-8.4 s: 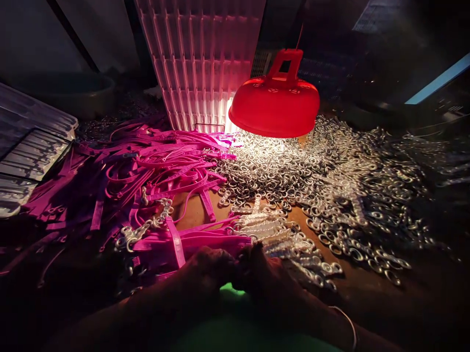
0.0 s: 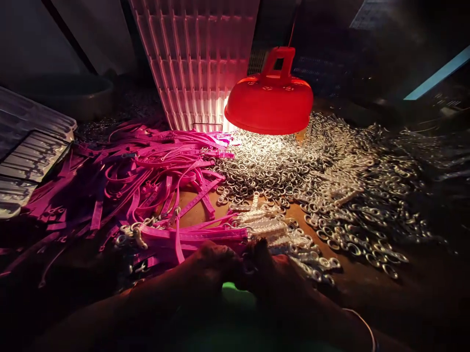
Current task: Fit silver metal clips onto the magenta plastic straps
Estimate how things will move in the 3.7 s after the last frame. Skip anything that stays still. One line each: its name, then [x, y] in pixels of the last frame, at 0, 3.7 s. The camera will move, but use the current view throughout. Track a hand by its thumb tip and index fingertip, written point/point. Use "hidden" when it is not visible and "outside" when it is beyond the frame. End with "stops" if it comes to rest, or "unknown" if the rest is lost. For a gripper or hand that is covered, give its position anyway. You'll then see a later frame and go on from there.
left hand: [243, 262]/[238, 278] [227, 188]/[225, 195]
right hand: [247, 275]/[240, 260] [260, 163]/[259, 166]

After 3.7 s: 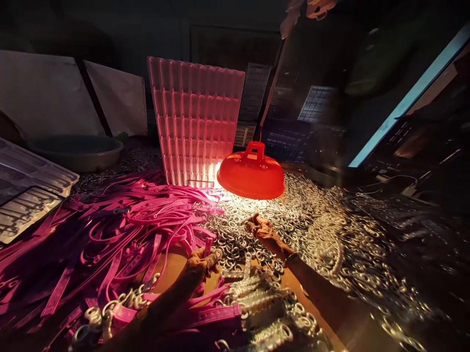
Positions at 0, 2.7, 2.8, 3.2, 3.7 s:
handful of silver metal clips: [214, 256] hidden [212, 257] [216, 338] outside
right hand: [248, 224]/[248, 226] [221, 238]/[221, 244] [223, 247]/[218, 251] unknown

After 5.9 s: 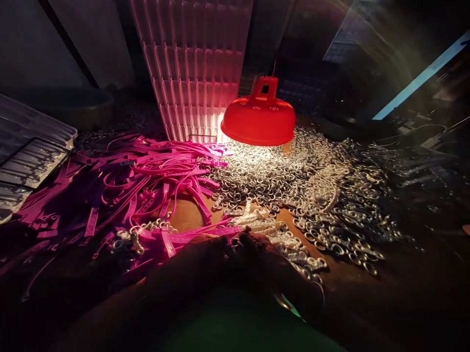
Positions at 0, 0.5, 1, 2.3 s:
silver metal clip: [236, 242] [239, 245] [237, 234] [239, 233]
left hand: [228, 240]/[237, 243] [231, 242]/[238, 244] [236, 224]/[229, 242] [242, 238]/[234, 233]
right hand: [240, 235]/[239, 248] [243, 245]/[236, 248] [239, 221]/[245, 237] [253, 211]/[240, 230]

